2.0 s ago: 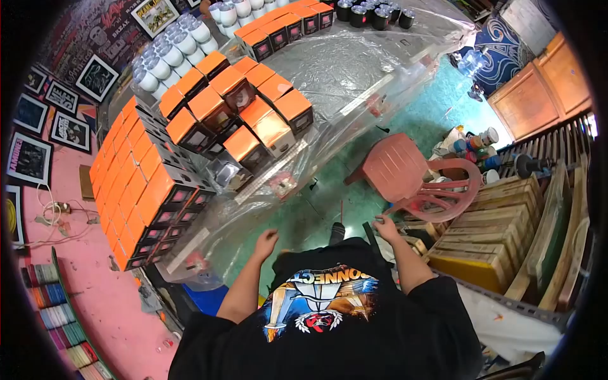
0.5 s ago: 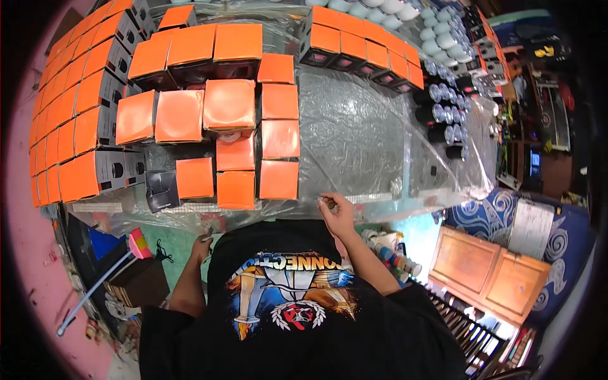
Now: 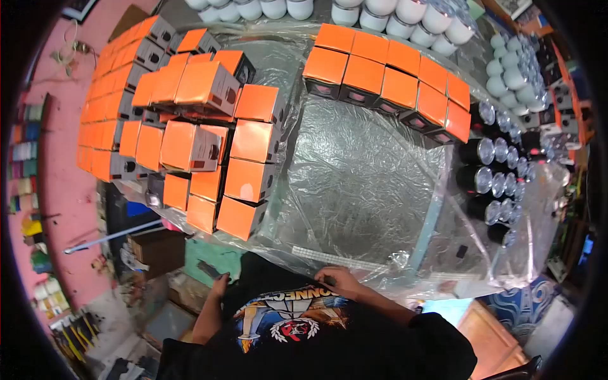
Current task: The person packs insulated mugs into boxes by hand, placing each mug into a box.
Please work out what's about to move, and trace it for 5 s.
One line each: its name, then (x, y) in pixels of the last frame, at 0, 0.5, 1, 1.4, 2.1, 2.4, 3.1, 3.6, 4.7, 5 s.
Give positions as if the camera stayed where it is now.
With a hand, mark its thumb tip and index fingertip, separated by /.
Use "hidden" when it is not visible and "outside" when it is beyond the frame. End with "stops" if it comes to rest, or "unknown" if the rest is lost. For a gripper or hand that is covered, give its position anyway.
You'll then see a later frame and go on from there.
black mug with clear lid: hidden (540, 149) (540, 149) (540, 149) (543, 147) (537, 141) (542, 143) (496, 256) (459, 256) (460, 256)
black mug with clear lid: hidden hidden hidden (557, 174) (557, 157) hidden hidden hidden (471, 264) (470, 264)
left hand: (228, 272)/(230, 272) (250, 244)/(249, 242) (294, 265)/(293, 257) (306, 273)/(304, 266) (382, 270)/(379, 266) (352, 280)/(350, 280) (354, 278)/(353, 276) (443, 268)/(452, 245) (448, 266)/(467, 238) (477, 198)/(490, 188)
right hand: (318, 284)/(316, 279) (323, 288)/(328, 282) (331, 300)/(335, 295) (385, 275)/(386, 263) (542, 149)/(561, 142) (536, 148)/(547, 133) (537, 149)/(553, 140) (493, 275)/(512, 242) (469, 273)/(483, 247) (519, 183)/(526, 166)

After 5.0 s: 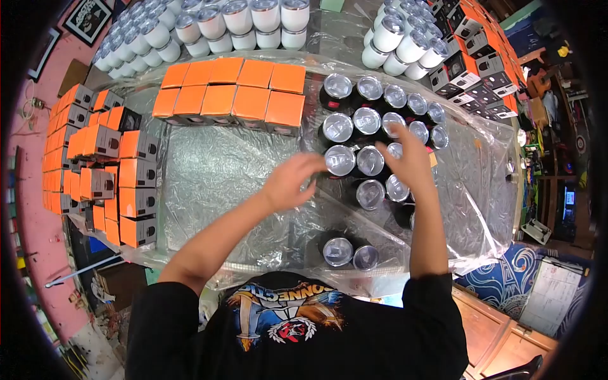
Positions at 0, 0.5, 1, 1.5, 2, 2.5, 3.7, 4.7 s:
black mug with clear lid: (336, 89) (340, 86) (333, 75) (322, 223) (335, 221) stops
black mug with clear lid: (368, 90) (365, 88) (390, 192) (375, 230) (368, 227) stops
black mug with clear lid: (438, 137) (438, 137) (438, 137) (438, 137) (438, 137) (437, 133) (337, 192) (339, 191)
left hand: (312, 183)/(326, 166) (337, 101)/(340, 78) (338, 94)/(331, 53) (322, 239)/(331, 205) (331, 236)/(348, 204) (305, 234)/(317, 197) (322, 215)/(319, 175) (327, 223)/(314, 181)
right hand: (380, 149)/(387, 126) (362, 99)/(358, 76) (397, 211)/(403, 173) (368, 243)/(382, 218) (382, 219)/(397, 211) (430, 135)/(442, 127) (331, 208)/(333, 176) (435, 130)/(442, 119)

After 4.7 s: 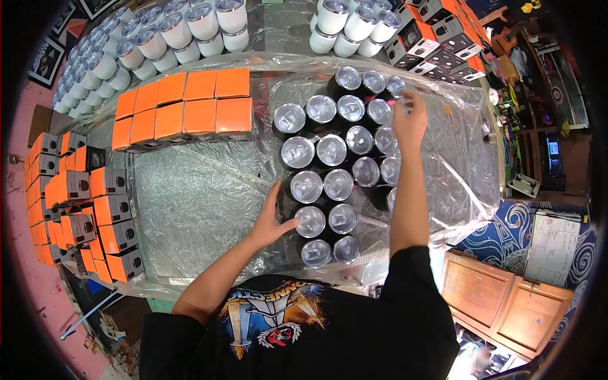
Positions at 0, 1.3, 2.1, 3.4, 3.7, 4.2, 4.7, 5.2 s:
black mug with clear lid: (394, 87) (324, 236) (315, 227) stops
black mug with clear lid: (346, 81) (346, 81) (346, 81) (342, 80) (341, 77) (342, 74) (330, 152) (306, 188)
left hand: (298, 223)/(278, 182) (291, 264)/(280, 221) (309, 242)/(306, 203) (310, 245)/(303, 202) (309, 244)/(303, 202) (304, 247)/(298, 205) (289, 234)/(282, 196) (297, 208)/(294, 168)
right hand: (395, 105)/(401, 92) (328, 253)/(332, 216) (317, 251)/(313, 202) (349, 93)/(344, 61) (348, 90)/(344, 59) (345, 84)/(348, 54) (344, 171)/(332, 125) (331, 201)/(292, 169)

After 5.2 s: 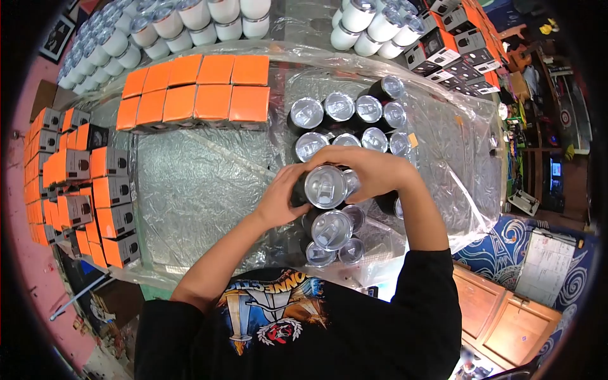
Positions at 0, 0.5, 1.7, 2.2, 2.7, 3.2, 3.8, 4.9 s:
black mug with clear lid: (389, 88) (385, 87) (334, 269) stops
black mug with clear lid: (393, 205) (393, 205) (393, 205) (401, 239) (368, 267) stops
black mug with clear lid: (402, 175) (402, 175) (402, 175) (402, 175) (402, 175) (400, 174) (375, 228) (371, 230)
left hand: (308, 205)/(309, 165) (309, 205)/(317, 161) (280, 253)/(270, 217) (276, 252)/(267, 223) (279, 261)/(279, 243) (270, 260)/(267, 241) (278, 247)/(275, 228) (274, 250)/(272, 232)
right hand: (347, 203)/(311, 167) (378, 93)/(385, 73) (376, 247)/(410, 229) (391, 252)/(412, 225) (365, 282)/(377, 245) (389, 183)/(411, 159) (369, 244)/(383, 213) (404, 146)/(418, 131)

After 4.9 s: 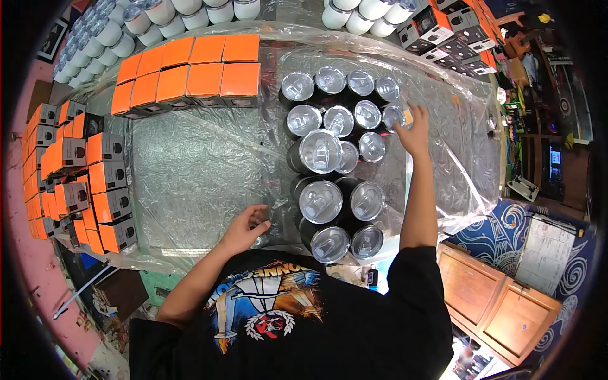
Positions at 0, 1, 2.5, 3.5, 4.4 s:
black mug with clear lid: (392, 117) (384, 153) (364, 155) stops
black mug with clear lid: (386, 89) (386, 89) (347, 67) (296, 81) (306, 111)
left hand: (268, 225)/(266, 208) (259, 226)/(257, 213) (251, 223)/(248, 210) (248, 226)/(244, 213) (265, 191)/(264, 173)
right hand: (397, 119)/(412, 104) (389, 173)/(394, 136) (354, 82)/(353, 42) (310, 91)/(289, 58) (320, 125)/(300, 99)

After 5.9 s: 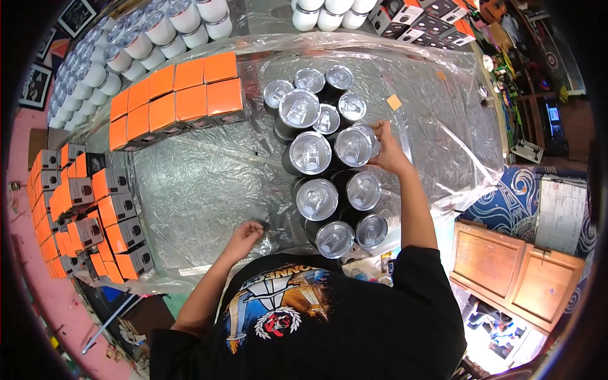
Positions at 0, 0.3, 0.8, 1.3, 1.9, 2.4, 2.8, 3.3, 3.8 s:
black mug with clear lid: (374, 142) (378, 140) (302, 230) (243, 234) stops
black mug with clear lid: (277, 95) (277, 95) (277, 95) (270, 101) (266, 95) (233, 202) (227, 209) (236, 201) (235, 201)
black mug with clear lid: (337, 80) (337, 80) (337, 80) (337, 80) (337, 80) (337, 80) (337, 80) (333, 76) (336, 55)
left hand: (259, 230)/(261, 227) (261, 236)/(260, 232) (289, 265)/(247, 215) (251, 245)/(232, 219) (252, 243)/(236, 215) (256, 247)/(222, 206) (256, 247)/(217, 203) (252, 250)/(214, 200) (252, 254)/(214, 202)
right hand: (361, 159)/(375, 126) (365, 154)/(382, 126) (326, 249)/(287, 202) (253, 112)/(255, 91) (265, 100)/(263, 84) (247, 207)/(230, 193) (235, 211)/(217, 197) (339, 91)/(327, 66) (337, 62)/(333, 39)

